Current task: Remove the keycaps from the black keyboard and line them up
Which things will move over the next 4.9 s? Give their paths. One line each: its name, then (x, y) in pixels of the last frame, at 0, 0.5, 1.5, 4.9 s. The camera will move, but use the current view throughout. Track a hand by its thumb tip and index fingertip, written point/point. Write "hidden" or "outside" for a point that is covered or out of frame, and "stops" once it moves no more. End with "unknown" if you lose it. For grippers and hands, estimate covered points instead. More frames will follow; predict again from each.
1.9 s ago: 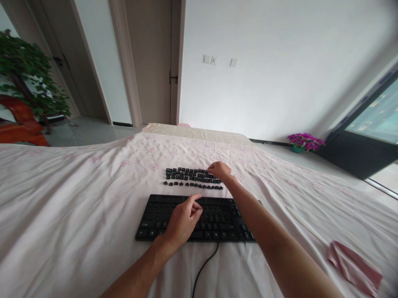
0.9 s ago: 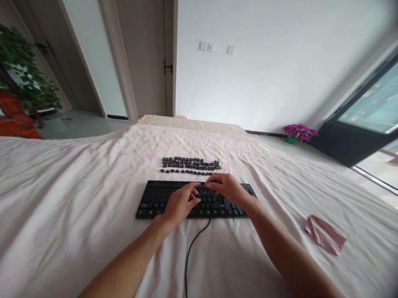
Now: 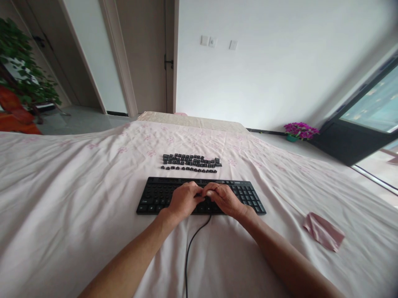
wire keycap puller: (211, 190) (218, 193) (213, 158) (228, 190)
small black keycap: hidden (204, 194) (207, 159) (208, 158)
left hand: (203, 198)/(205, 197) (209, 196)/(206, 196) (196, 186)/(196, 175) unknown
right hand: (207, 191)/(203, 196) (213, 193)/(208, 198) (209, 161)/(207, 162) (233, 182)/(222, 188)

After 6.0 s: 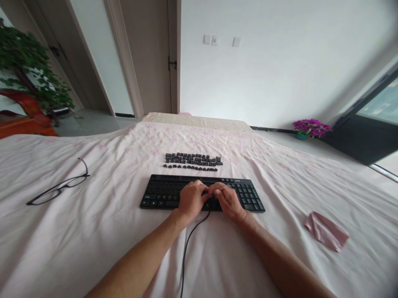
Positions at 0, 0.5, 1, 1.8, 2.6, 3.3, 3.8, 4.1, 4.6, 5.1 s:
wire keycap puller: (219, 190) (220, 199) (204, 180) (218, 152) (220, 147) (217, 187) (220, 187) (224, 190) (233, 193) (211, 186)
small black keycap: hidden (205, 192) (199, 179) (213, 155) stops
small black keycap: hidden hidden hidden hidden hidden hidden hidden hidden (213, 190) (205, 184)
left hand: (211, 193)/(209, 194) (208, 190)/(208, 190) (204, 184)/(200, 178) (201, 188)/(206, 184) (201, 187)/(206, 184) (204, 193)/(209, 188) (214, 197)/(213, 194) (217, 192)/(215, 197) (211, 191)/(214, 188) (208, 187)/(207, 177)
right hand: (216, 189)/(211, 195) (214, 195)/(207, 194) (206, 183)/(203, 183) (214, 153)/(213, 154) (218, 144)/(215, 150) (218, 185)/(215, 188) (216, 187)/(214, 194) (220, 188)/(218, 196) (225, 190)/(216, 190) (211, 186)/(208, 185)

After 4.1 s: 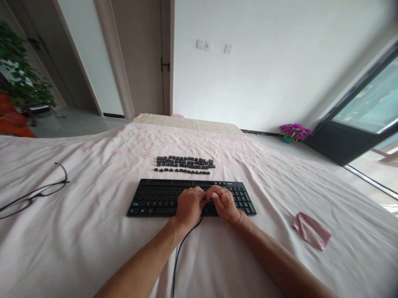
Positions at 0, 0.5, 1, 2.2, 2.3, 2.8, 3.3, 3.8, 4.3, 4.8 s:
wire keycap puller: (216, 195) (225, 197) (204, 190) (213, 156) (213, 156) (218, 157) (217, 157) (218, 162) (220, 171) (157, 189)
small black keycap: hidden (205, 194) (198, 189) (208, 159) (208, 159) (212, 160) (211, 160) (207, 160) stops
left hand: (209, 196)/(207, 201) (204, 195)/(207, 192) (200, 191)/(199, 181) (198, 192)/(202, 182) (198, 191)/(202, 183) (197, 192)/(202, 183) (198, 193)/(203, 184) (198, 185)/(200, 179) (148, 182)/(153, 180) (132, 200)/(138, 193)
right hand: (212, 193)/(210, 200) (217, 194)/(209, 195) (204, 190)/(200, 190) (210, 158)/(210, 158) (210, 158)/(210, 158) (214, 159)/(215, 158) (213, 161)/(213, 159) unknown

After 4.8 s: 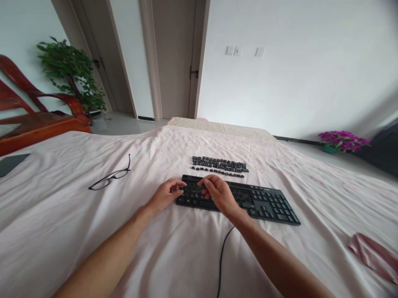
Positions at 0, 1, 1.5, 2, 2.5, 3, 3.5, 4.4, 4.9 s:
wire keycap puller: (207, 185) (195, 190) (196, 194) (190, 184) (198, 186) (209, 177) (194, 183) (194, 176) (200, 169)
wide black keycap: (183, 195) hidden hidden hidden hidden hidden (185, 186) (186, 177) (190, 179)
left hand: (182, 192)/(185, 186) (187, 195)/(185, 196) (188, 197)/(186, 196) (186, 196)/(187, 193) (188, 195)/(186, 196) (183, 193)/(186, 183) (182, 188)/(185, 184) (184, 182)/(185, 180) (186, 176)/(191, 175)
right hand: (204, 180)/(201, 183) (182, 195)/(185, 195) (183, 198)/(185, 197) (183, 187)/(185, 189) (187, 191)/(187, 193) (201, 179)/(197, 183) (192, 187)/(191, 186) (192, 181)/(192, 180) (195, 178)/(192, 178)

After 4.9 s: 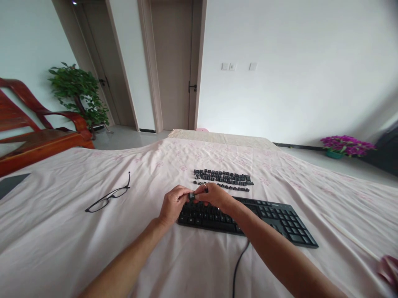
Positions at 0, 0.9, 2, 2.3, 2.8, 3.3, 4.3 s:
wire keycap puller: (202, 185) (204, 162) (208, 196) (200, 196) (205, 203) (212, 206) (209, 164)
wide black keycap: (192, 196) (197, 167) stops
small black keycap: hidden hidden hidden hidden hidden (195, 207) (202, 167)
left hand: (187, 194)/(193, 193) (182, 193)/(187, 192) (187, 200)/(191, 201) (190, 205)/(193, 206) (196, 216)/(196, 214) (194, 210)/(195, 204) (184, 193)/(183, 183)
right hand: (197, 196)/(194, 196) (201, 166)/(200, 166) (199, 201)/(198, 202) (194, 204)/(194, 207) (194, 207)/(193, 212) (201, 204)/(198, 208) (205, 167)/(205, 167)

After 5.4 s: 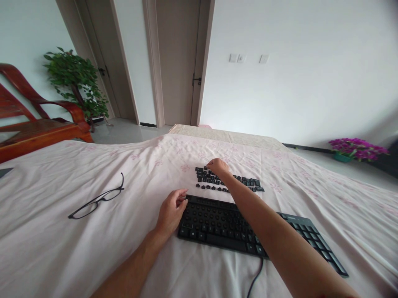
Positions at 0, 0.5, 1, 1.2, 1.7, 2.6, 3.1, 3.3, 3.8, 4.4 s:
wire keycap puller: (212, 163) (216, 163) (218, 164) (212, 160) (208, 160) (209, 158) (215, 210) (219, 216) (215, 225) (219, 229)
left hand: (185, 200)/(187, 190) (185, 199)/(187, 190) (185, 200)/(189, 194) (185, 201)/(190, 195) (185, 200)/(190, 195) (185, 201)/(190, 195) (186, 207)/(192, 199) (190, 206)/(196, 201) (198, 225)/(206, 224) (206, 234)/(207, 230)
right hand: (208, 167)/(209, 166) (212, 167)/(213, 168) (214, 167)/(214, 167) (207, 166)/(207, 166) (203, 167)/(203, 166) (206, 158)/(206, 165) (213, 204)/(211, 210) (219, 208)/(214, 212) (211, 223)/(208, 232) (209, 225)/(206, 234)

